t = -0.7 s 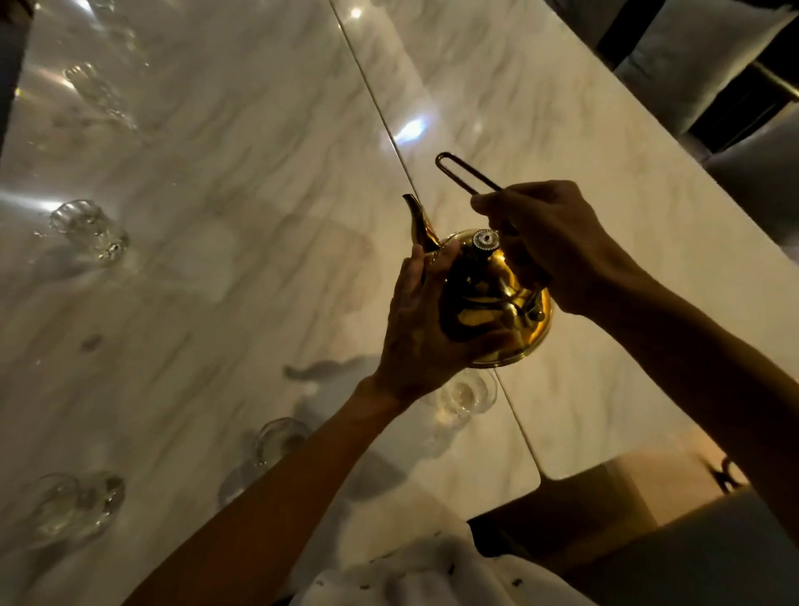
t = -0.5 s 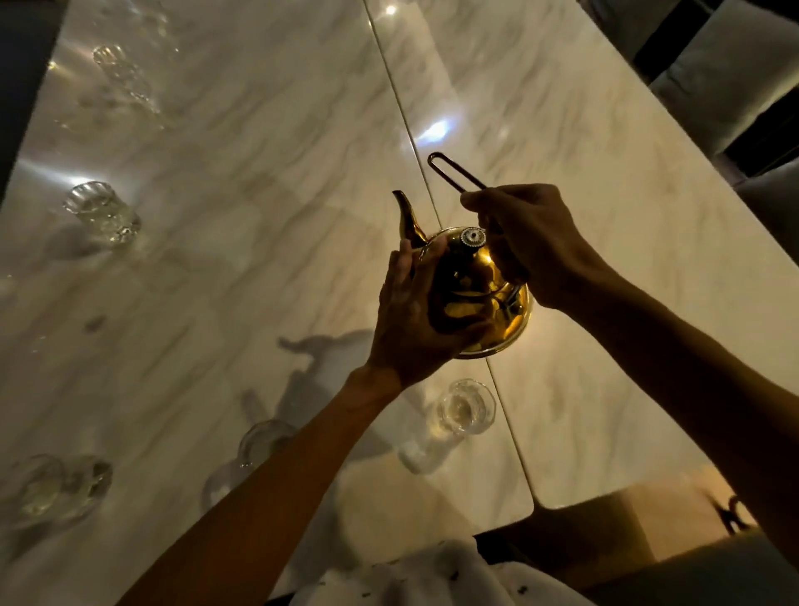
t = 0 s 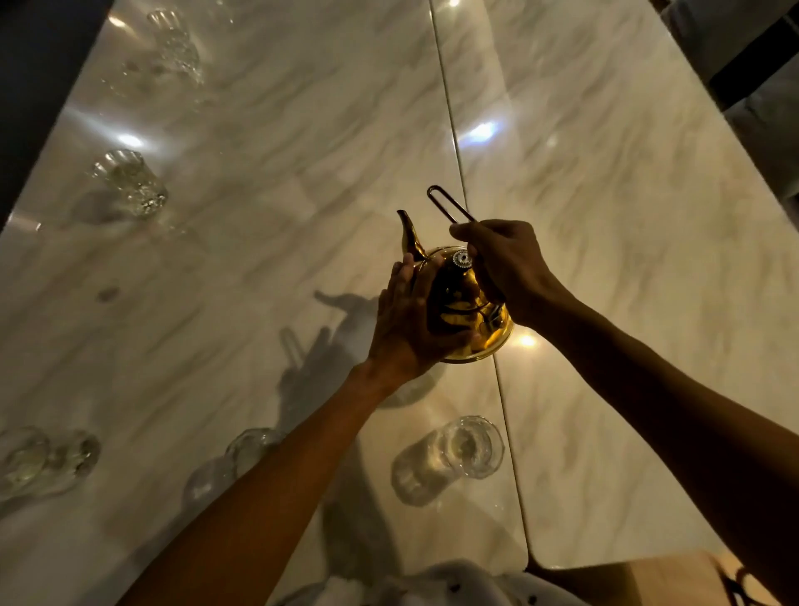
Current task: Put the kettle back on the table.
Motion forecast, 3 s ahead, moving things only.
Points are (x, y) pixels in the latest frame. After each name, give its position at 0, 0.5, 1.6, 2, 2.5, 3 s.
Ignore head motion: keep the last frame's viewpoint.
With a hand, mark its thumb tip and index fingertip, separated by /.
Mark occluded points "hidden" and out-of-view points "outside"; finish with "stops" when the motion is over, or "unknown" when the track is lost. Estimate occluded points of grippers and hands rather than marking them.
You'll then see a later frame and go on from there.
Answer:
gold metal kettle: (461, 305) (441, 300) (426, 284) (426, 278) (430, 272) (433, 272)
left hand: (481, 325)/(435, 254) (466, 321)/(418, 260) (450, 311)/(410, 248) (445, 312)/(412, 246) (452, 298)/(409, 240) (439, 303)/(409, 246)
right hand: (453, 222)/(460, 243) (432, 232)/(429, 244) (424, 238)/(427, 253) (426, 234)/(429, 249) (431, 231)/(439, 237) (432, 232)/(448, 232)

